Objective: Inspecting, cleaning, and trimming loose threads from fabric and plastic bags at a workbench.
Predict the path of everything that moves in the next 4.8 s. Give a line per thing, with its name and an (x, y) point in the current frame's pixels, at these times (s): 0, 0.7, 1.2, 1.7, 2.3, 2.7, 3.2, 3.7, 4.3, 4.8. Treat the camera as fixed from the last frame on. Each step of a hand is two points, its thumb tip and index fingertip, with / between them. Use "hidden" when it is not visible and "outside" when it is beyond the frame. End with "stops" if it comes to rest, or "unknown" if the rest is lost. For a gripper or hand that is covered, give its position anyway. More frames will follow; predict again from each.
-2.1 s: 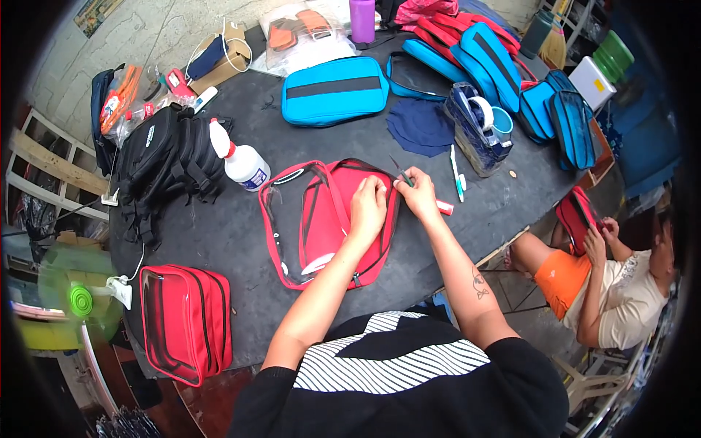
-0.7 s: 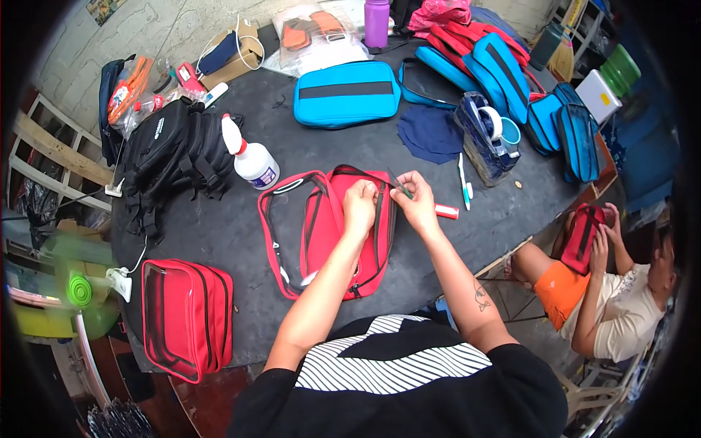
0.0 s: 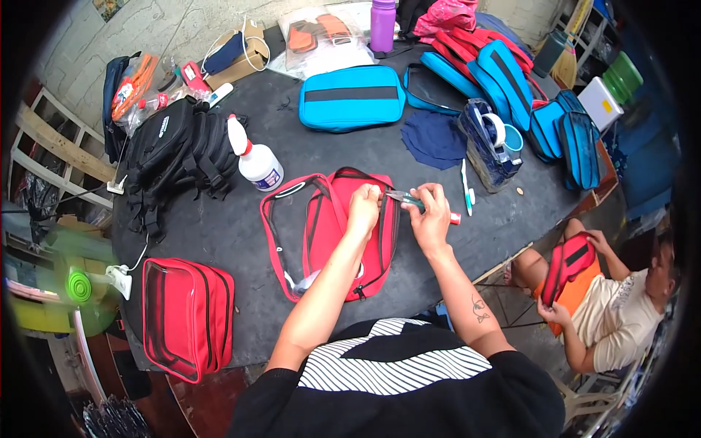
red zip bag with clear lid: (329, 233) (327, 233) (326, 234) (320, 236) (321, 236) (323, 240) (329, 236) (371, 203) (374, 212) (365, 212)
green thread snips: (407, 199) (421, 197) (422, 200) (403, 203) (414, 197) (420, 208) (443, 201) (443, 201) (443, 201) (449, 193)
left hand: (377, 184)/(384, 191) (385, 191)/(388, 191) (383, 198)/(383, 199) (379, 191)/(380, 196) (370, 182)/(371, 186) (492, 261)/(521, 242) (285, 222)/(281, 210) (349, 282)/(380, 268) (345, 204)/(343, 200) (357, 206)/(360, 192)
right hand: (406, 204)/(414, 194) (418, 204)/(429, 194) (419, 206)/(431, 200) (403, 211)/(410, 201) (411, 203)/(420, 196) (419, 212)/(428, 203) (388, 246)/(393, 237) (408, 170)/(405, 162) (401, 219)/(401, 213) (458, 199)/(459, 189)

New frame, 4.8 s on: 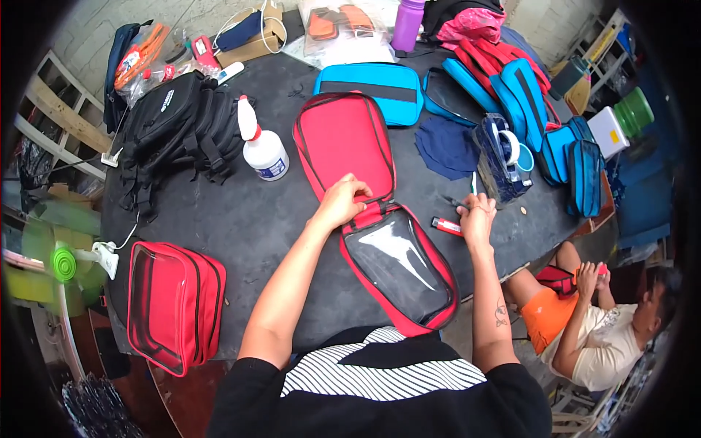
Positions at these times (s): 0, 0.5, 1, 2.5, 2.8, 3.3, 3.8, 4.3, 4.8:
red zip bag with clear lid: (370, 214) (372, 215) (376, 220) (377, 224) (377, 224) (384, 230) (384, 230) (375, 232) (369, 234)
green thread snips: (457, 205) (390, 201) (386, 206) (387, 209) (385, 210) (457, 239) (512, 263) (383, 221) (402, 207)
left hand: (363, 207)/(367, 193) (357, 201)/(372, 187) (372, 205)/(372, 200) (374, 207)/(373, 202) (374, 206)/(372, 202) (452, 249)/(456, 244) (389, 206)/(398, 201) (358, 224)/(359, 219) (355, 224)/(356, 219)
right hand: (463, 211)/(465, 202) (394, 210)/(400, 203) (393, 213)/(398, 212) (393, 212)/(399, 211) (391, 212)/(395, 211) (458, 204)/(465, 204) (529, 247)/(518, 234) (388, 219)/(392, 213) (382, 218)/(383, 214)

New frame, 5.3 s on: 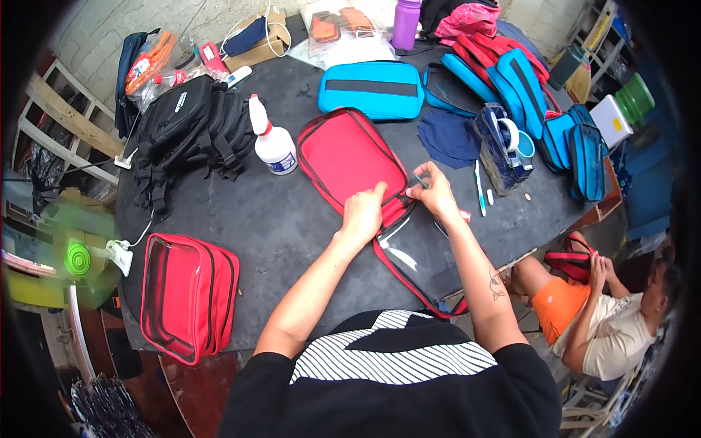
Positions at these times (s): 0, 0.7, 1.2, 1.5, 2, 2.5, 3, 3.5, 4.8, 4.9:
red zip bag with clear lid: (392, 210) (396, 190) (395, 190) (386, 186) (384, 186) (385, 184) (387, 182) (387, 186) (393, 209) (393, 209)
green thread snips: (422, 182) (429, 162) (422, 165) (417, 165) (415, 163) (417, 158) (414, 160) (417, 162) (459, 176) (473, 187)
left hand: (374, 199)/(379, 186) (378, 170)/(368, 160) (388, 175)/(382, 168) (373, 161)/(377, 160) (375, 170)/(378, 164) (372, 159)/(377, 153) (372, 177)/(375, 172) (377, 172)/(378, 166) (332, 174)/(337, 182) (315, 220)/(320, 227)
right hand: (405, 195)/(417, 177) (410, 176)/(427, 154) (402, 174)/(421, 152) (398, 176)/(418, 152) (398, 174)/(418, 151) (398, 168)/(416, 145) (394, 170)/(412, 146) (398, 170)/(415, 149) (445, 174)/(459, 167) (461, 183)/(473, 176)

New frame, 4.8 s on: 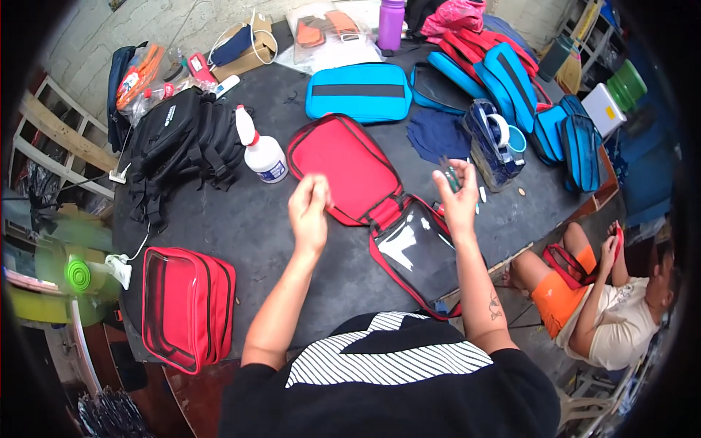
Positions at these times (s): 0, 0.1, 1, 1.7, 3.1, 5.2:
green thread snips: (450, 175) (465, 185) (425, 186) hidden hidden (445, 176)
red lighter: (440, 209) (440, 209) (440, 209) (440, 209) (440, 209) (382, 209)
left hand: (321, 180)/(327, 188) (307, 226)/(313, 232) (370, 208)/(371, 204) (377, 206)/(375, 198) (382, 202)/(380, 197) (363, 203)/(361, 191)
right hand: (436, 174)/(450, 165) (453, 182)/(465, 175) (401, 194)/(427, 172) (380, 196)/(401, 168) (383, 196)/(403, 171) (380, 211)/(389, 199)

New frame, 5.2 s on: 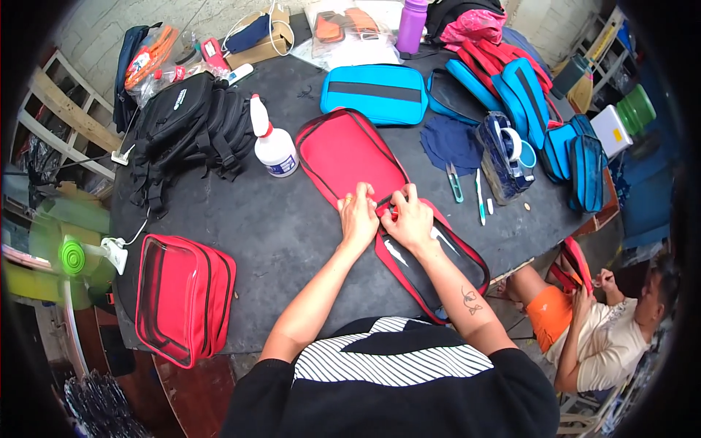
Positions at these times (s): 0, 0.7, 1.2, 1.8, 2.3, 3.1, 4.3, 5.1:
red zip bag with clear lid: (383, 210) (384, 211) (383, 210) (397, 207) (370, 186) (376, 184) (377, 185) (384, 186)
red lighter: (392, 212) (390, 212) (389, 210) (469, 178) (469, 181) stops
navy blue cloth: (451, 143) (451, 143) (451, 143) (451, 143) (444, 137) (426, 266) (400, 227) (543, 106)
left hand: (370, 205)/(369, 192) (369, 205)/(370, 192) (371, 204)/(370, 195) (382, 214)/(371, 193) (368, 224)/(358, 191) (361, 220)/(363, 192) (356, 219)/(366, 191) (355, 218)/(355, 219)
right hand: (386, 213)/(396, 202) (388, 214)/(398, 201) (392, 207)/(405, 197) (472, 176)/(479, 166) (444, 148)/(453, 142) (419, 301)/(406, 275) (392, 250)/(382, 219) (516, 129)/(532, 99)

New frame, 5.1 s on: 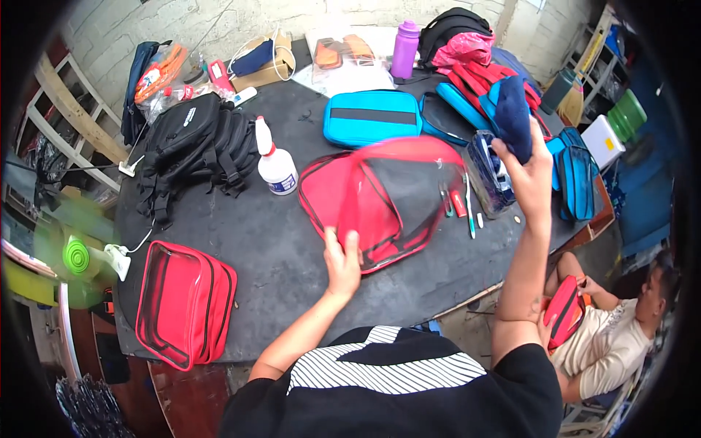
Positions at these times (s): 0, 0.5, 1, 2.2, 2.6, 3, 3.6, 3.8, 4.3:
red zip bag with clear lid: (378, 204) (352, 214) (354, 216) (363, 181) (376, 184) (383, 178) (391, 158) (388, 166) (387, 185)
navy blue cloth: (513, 117) (336, 186) (341, 182) (450, 229) stops
left hand: (351, 233)/(351, 235) (324, 229)/(321, 230) (326, 234)/(319, 234) (316, 147)/(342, 143) (342, 144)/(349, 161) (355, 160)/(363, 146) (315, 137)/(344, 130) (334, 147)/(346, 138) (339, 147)/(351, 142)
right hand: (495, 142)/(510, 113) (323, 216)/(323, 187) (326, 190)/(342, 166) (423, 167)/(412, 150) (416, 156)/(414, 134) (460, 160)/(433, 141) (473, 134)/(448, 136) (475, 139)/(426, 133) (459, 160)/(433, 158)

